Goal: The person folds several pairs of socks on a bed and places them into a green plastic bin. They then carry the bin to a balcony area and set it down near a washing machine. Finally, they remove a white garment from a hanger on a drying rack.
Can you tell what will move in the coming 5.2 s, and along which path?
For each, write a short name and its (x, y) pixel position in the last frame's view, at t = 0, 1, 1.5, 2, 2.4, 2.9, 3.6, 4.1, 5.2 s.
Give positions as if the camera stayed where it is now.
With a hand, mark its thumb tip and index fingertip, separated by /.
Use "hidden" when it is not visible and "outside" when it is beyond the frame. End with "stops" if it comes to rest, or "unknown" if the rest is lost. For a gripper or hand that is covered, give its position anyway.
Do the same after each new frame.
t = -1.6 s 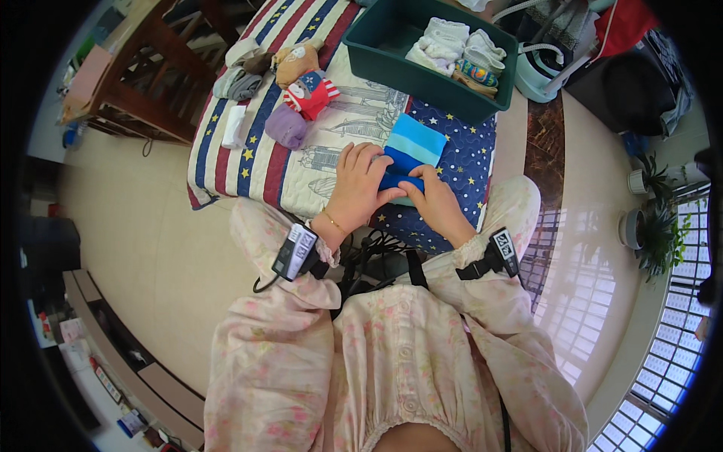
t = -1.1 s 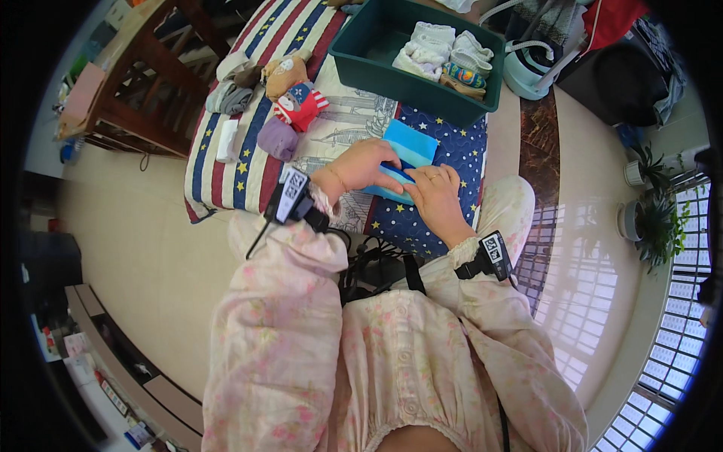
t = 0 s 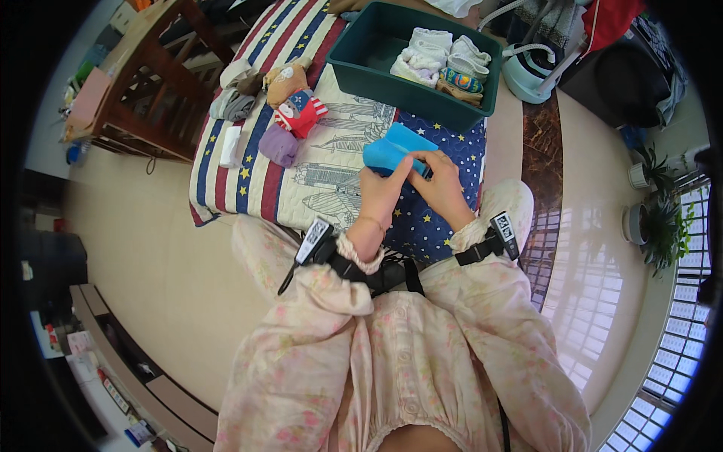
blue striped socks: (396, 153) (372, 177) (352, 173) (379, 187) (389, 185) (395, 150) (394, 145) (469, 41) (363, 74)
green plastic bin: (413, 68) (413, 68) (413, 68) (413, 68) (413, 68) (413, 68) (413, 68) (412, 79) (403, 95)
left hand: (403, 160)/(393, 162) (374, 175)/(348, 154) (339, 166)/(327, 157) (345, 160)/(375, 154) (342, 158)/(382, 158) (381, 171)/(370, 158) (384, 147)/(373, 119) (398, 118)/(394, 110) (407, 153)/(402, 144)
right hand: (406, 172)/(412, 157) (391, 186)/(389, 165) (383, 181)/(387, 177) (402, 156)/(404, 162) (388, 178)/(370, 180) (403, 153)/(411, 143) (397, 170)/(406, 127) (467, 65)/(493, 38) (369, 84)/(364, 71)

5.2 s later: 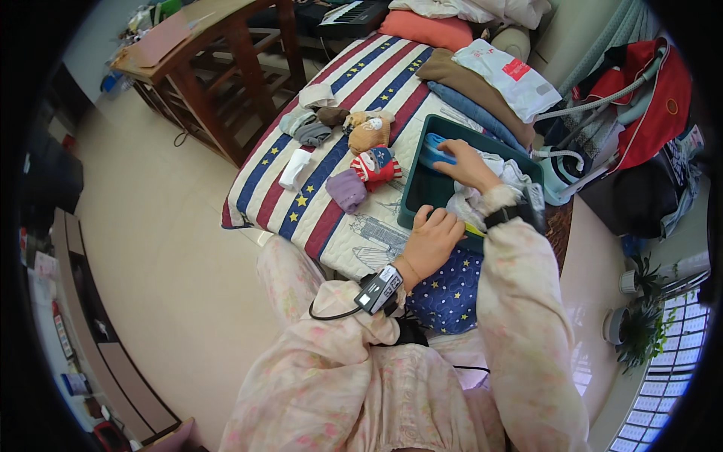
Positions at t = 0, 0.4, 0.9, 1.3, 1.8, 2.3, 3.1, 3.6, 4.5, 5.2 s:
blue striped socks: (438, 151) (447, 136) stops
tan socks: (368, 136) (368, 136) (369, 130) (413, 197) (424, 257) (430, 275) (426, 285) (437, 260) (434, 257) (427, 269)
left hand: (461, 238)/(459, 229) (463, 214)/(460, 196) (368, 142)/(348, 127) (386, 197)/(406, 186) (429, 260)/(424, 233) (410, 253)/(421, 246) (406, 251)/(408, 256) (431, 265)/(426, 248) (418, 269)/(413, 241) (416, 271)/(408, 242)
right hand: (440, 162)/(440, 148) (486, 234)/(494, 221) (485, 234)/(492, 224) (459, 248)/(477, 220) (426, 271)/(433, 248) (428, 291)/(440, 270) (419, 292)/(429, 277) (450, 256)/(462, 236) (437, 273)/(448, 265) (441, 260)/(448, 259)

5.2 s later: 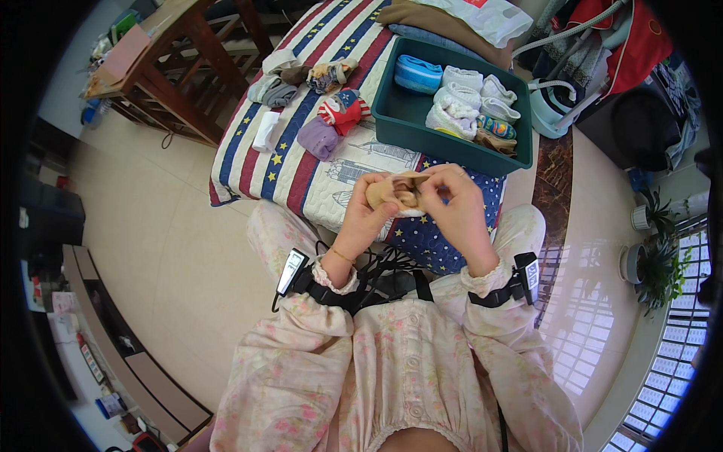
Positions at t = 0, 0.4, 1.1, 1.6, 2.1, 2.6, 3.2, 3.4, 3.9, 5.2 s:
tan socks: (398, 194) (412, 161) (410, 88) (404, 86) (408, 74) stops
multicolored patterned socks: (331, 76) (331, 76) (331, 76) (331, 76) (335, 76) (427, 91) (443, 71) (432, 87) (421, 95) (424, 92)
left hand: (394, 204)/(385, 176) (394, 167)/(393, 152) (426, 161)/(420, 126) (384, 114)/(371, 91) (328, 90)/(321, 69) (400, 106)/(402, 81) (417, 100)/(417, 100) (405, 93)/(409, 93) (417, 104)/(413, 95) (331, 110)/(314, 110)
right hand: (419, 187)/(427, 186) (413, 185)/(417, 136) (412, 95)/(431, 75) (397, 92)/(404, 60) (429, 162)/(430, 141) (427, 131)/(438, 95) (436, 80)/(436, 72) (424, 95)/(428, 90) (431, 102)/(430, 93) (367, 123)/(366, 113)

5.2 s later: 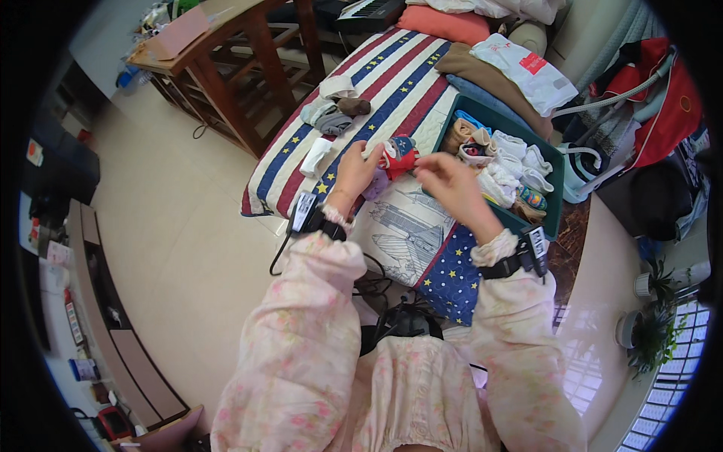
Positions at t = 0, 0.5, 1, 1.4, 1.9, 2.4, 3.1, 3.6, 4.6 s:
dark gray socks: (333, 122) (333, 122) (333, 122) (355, 130) (393, 144) (484, 197) (481, 167) (484, 166) hidden
dark brown socks: (354, 106) (354, 106) (354, 106) (356, 109) (383, 102) (487, 145) hidden hidden (440, 132)
left hand: (383, 151)/(365, 146) (396, 167)/(373, 143) (341, 126)/(326, 104) (349, 129)/(352, 104) (385, 125)/(375, 99) (487, 158)/(477, 144) (442, 164)/(445, 156) (438, 173)/(445, 159) (441, 139)/(423, 114)
right hand: (422, 176)/(421, 166) (415, 217)/(414, 206) (415, 230)/(414, 221) (416, 232)/(415, 228) (414, 223)/(414, 214) (486, 180)/(486, 167) (477, 172)/(487, 149) (480, 167)/(489, 143) (440, 150)/(438, 155)

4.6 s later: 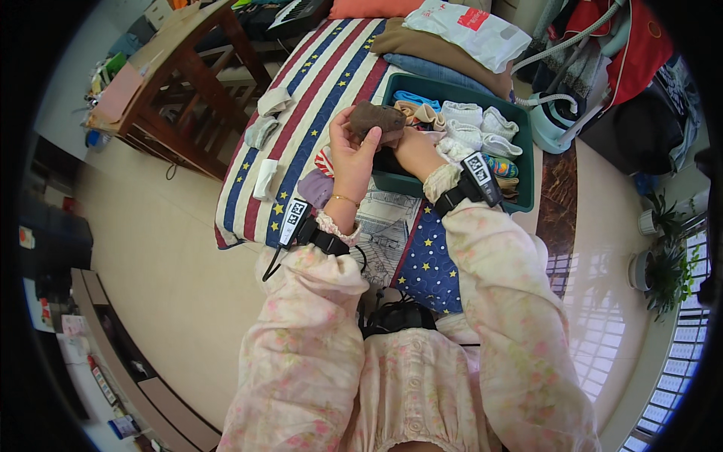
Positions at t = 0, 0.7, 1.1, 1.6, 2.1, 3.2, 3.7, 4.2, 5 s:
dark brown socks: (375, 123) (408, 155) (432, 135) (405, 157) (406, 161) (401, 162) (418, 143) (406, 221) (475, 144)
cream socks: (273, 102) (273, 102) (273, 102) (273, 102) (273, 102) (277, 101) (262, 83) (409, 155) (415, 155)
light gray socks: (261, 132) (261, 132) (261, 132) (261, 132) (261, 132) hidden (269, 108) (366, 162) (385, 114)
left hand: (378, 131)/(354, 108) (387, 149)/(407, 130) (396, 154)/(397, 140) (393, 135)/(392, 131) (398, 139)/(396, 130) (275, 114)/(264, 102) (255, 99)/(251, 92) (387, 146)/(391, 142) (402, 74)/(399, 95)
right hand: (387, 139)/(388, 144) (406, 168)/(408, 145) (429, 137)/(437, 121) (406, 178)/(414, 166) (406, 177)/(403, 164) (404, 177)/(401, 143) (423, 152)/(426, 136) (418, 228)/(412, 218) (476, 130)/(495, 109)

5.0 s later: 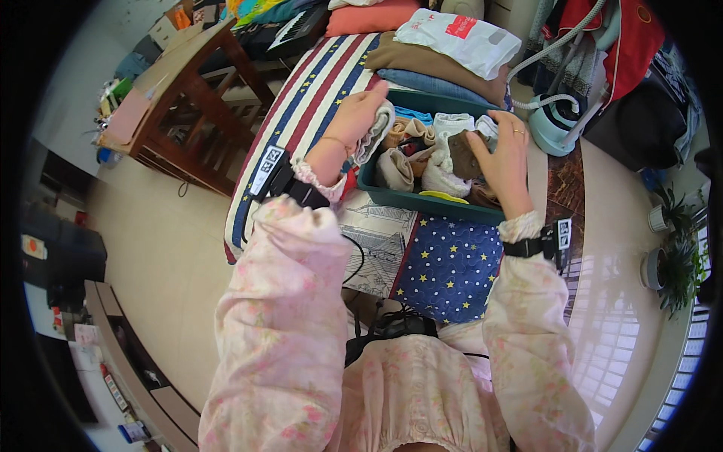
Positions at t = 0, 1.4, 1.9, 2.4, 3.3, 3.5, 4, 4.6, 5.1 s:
dark gray socks: hidden (483, 150) hidden hidden (480, 149) (470, 149) (460, 186) stops
dark brown socks: (467, 155) (458, 131) (432, 136) (427, 157) (419, 177) stops
light gray socks: (374, 132) hidden hidden hidden hidden (386, 155) (386, 155) hidden hidden
left hand: (388, 91)/(389, 111) (395, 166)/(392, 160) (387, 180)/(388, 176) (391, 181)/(390, 171) (411, 164)/(409, 145) (431, 185)/(427, 176) (432, 190)/(425, 180) (439, 171)/(429, 139) (306, 197)/(292, 184)
right hand: (466, 140)/(484, 117) (418, 160)/(424, 150) (435, 151)/(437, 122) (429, 160)/(427, 141) (470, 164)/(488, 147) (471, 167)/(478, 153) (471, 197)/(480, 186) (467, 188)/(480, 163) (520, 182)/(515, 176)

